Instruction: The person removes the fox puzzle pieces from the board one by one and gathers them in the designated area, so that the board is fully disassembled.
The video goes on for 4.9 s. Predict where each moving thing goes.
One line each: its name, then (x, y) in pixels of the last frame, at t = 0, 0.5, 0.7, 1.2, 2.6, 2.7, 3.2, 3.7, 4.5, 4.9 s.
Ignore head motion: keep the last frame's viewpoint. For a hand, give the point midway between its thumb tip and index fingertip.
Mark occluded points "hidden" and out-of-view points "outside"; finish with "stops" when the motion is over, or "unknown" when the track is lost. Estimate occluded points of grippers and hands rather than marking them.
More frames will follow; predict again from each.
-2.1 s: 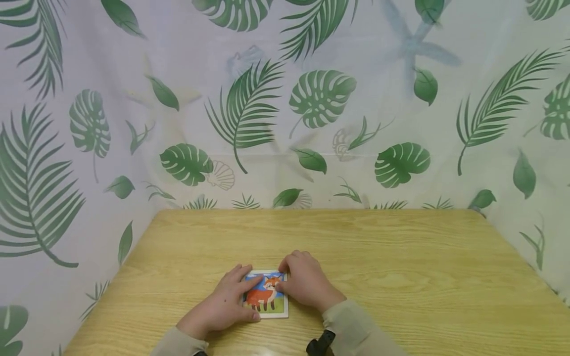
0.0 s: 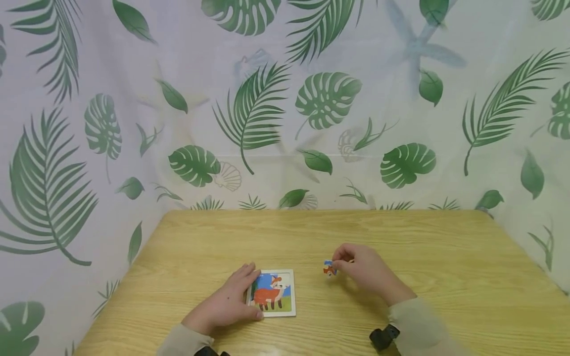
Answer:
fox face puzzle piece: (330, 268) (352, 273) (357, 274) (368, 275) (380, 275) (380, 275) (377, 280) stops
right hand: (338, 256) (357, 259) (361, 260) (371, 261) (380, 261) (380, 261) (379, 267) (378, 267) (377, 261) (378, 257)

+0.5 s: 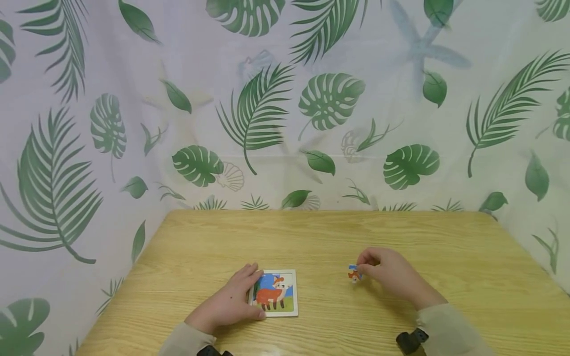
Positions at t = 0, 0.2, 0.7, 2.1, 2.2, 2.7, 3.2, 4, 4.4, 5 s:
fox face puzzle piece: (354, 274) (359, 275) (371, 276) (382, 276) (382, 276) (380, 281) stops
right hand: (359, 260) (363, 261) (373, 262) (383, 262) (383, 262) (381, 268) (381, 268) (379, 263) (381, 258) (368, 257)

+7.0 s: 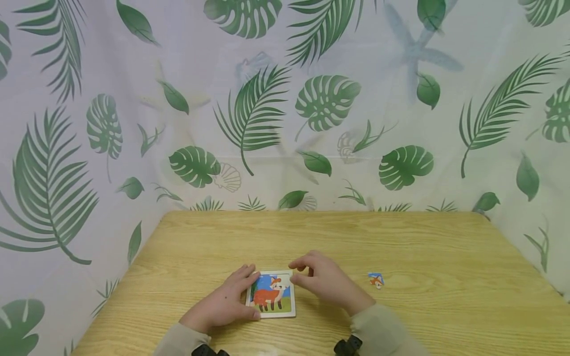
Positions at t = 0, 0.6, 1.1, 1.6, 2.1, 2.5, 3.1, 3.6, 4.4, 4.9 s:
right hand: (298, 265) (287, 265) (284, 270) stops

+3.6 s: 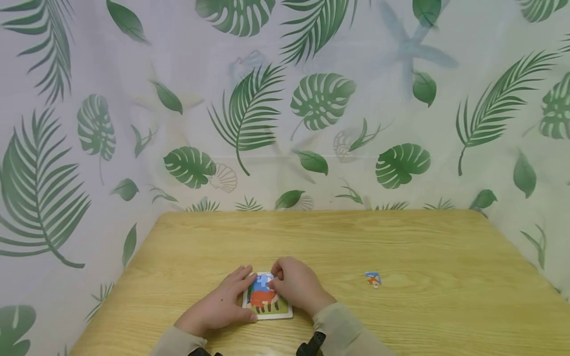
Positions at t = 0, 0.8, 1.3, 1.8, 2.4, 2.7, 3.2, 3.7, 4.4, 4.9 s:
blue sky puzzle piece with fox ear: (265, 280) (265, 280) (265, 282) (272, 271) (289, 271) (301, 270) (325, 267) (337, 269) (348, 273) (347, 276)
right hand: (281, 271) (281, 268) (282, 270) (287, 260) (304, 260) (314, 260) (335, 257) (347, 258) (357, 260) (355, 263)

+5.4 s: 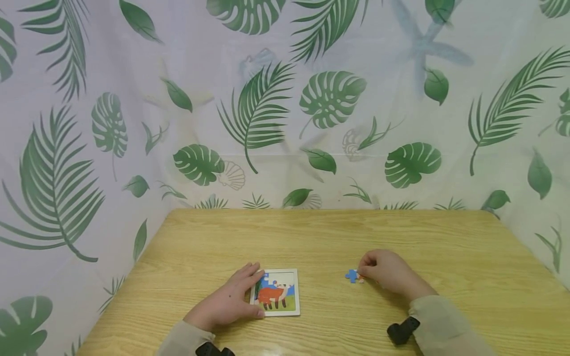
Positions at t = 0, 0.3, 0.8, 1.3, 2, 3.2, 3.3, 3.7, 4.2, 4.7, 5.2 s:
right hand: (362, 264) (361, 265) (361, 265) (361, 263) (361, 254) (340, 255) (337, 256) (326, 259) (314, 262) (299, 263) (282, 267)

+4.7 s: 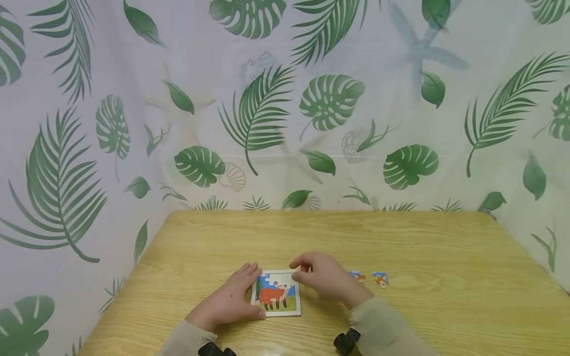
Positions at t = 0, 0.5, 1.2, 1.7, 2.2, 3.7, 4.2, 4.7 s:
blue puzzle piece with green tree: (262, 280) (262, 280) (262, 280) (262, 280) (261, 280) (268, 274) (280, 266) (292, 263)
right hand: (299, 263) (282, 268) (279, 274) (277, 272) (277, 272) (285, 260) (296, 256) (306, 253)

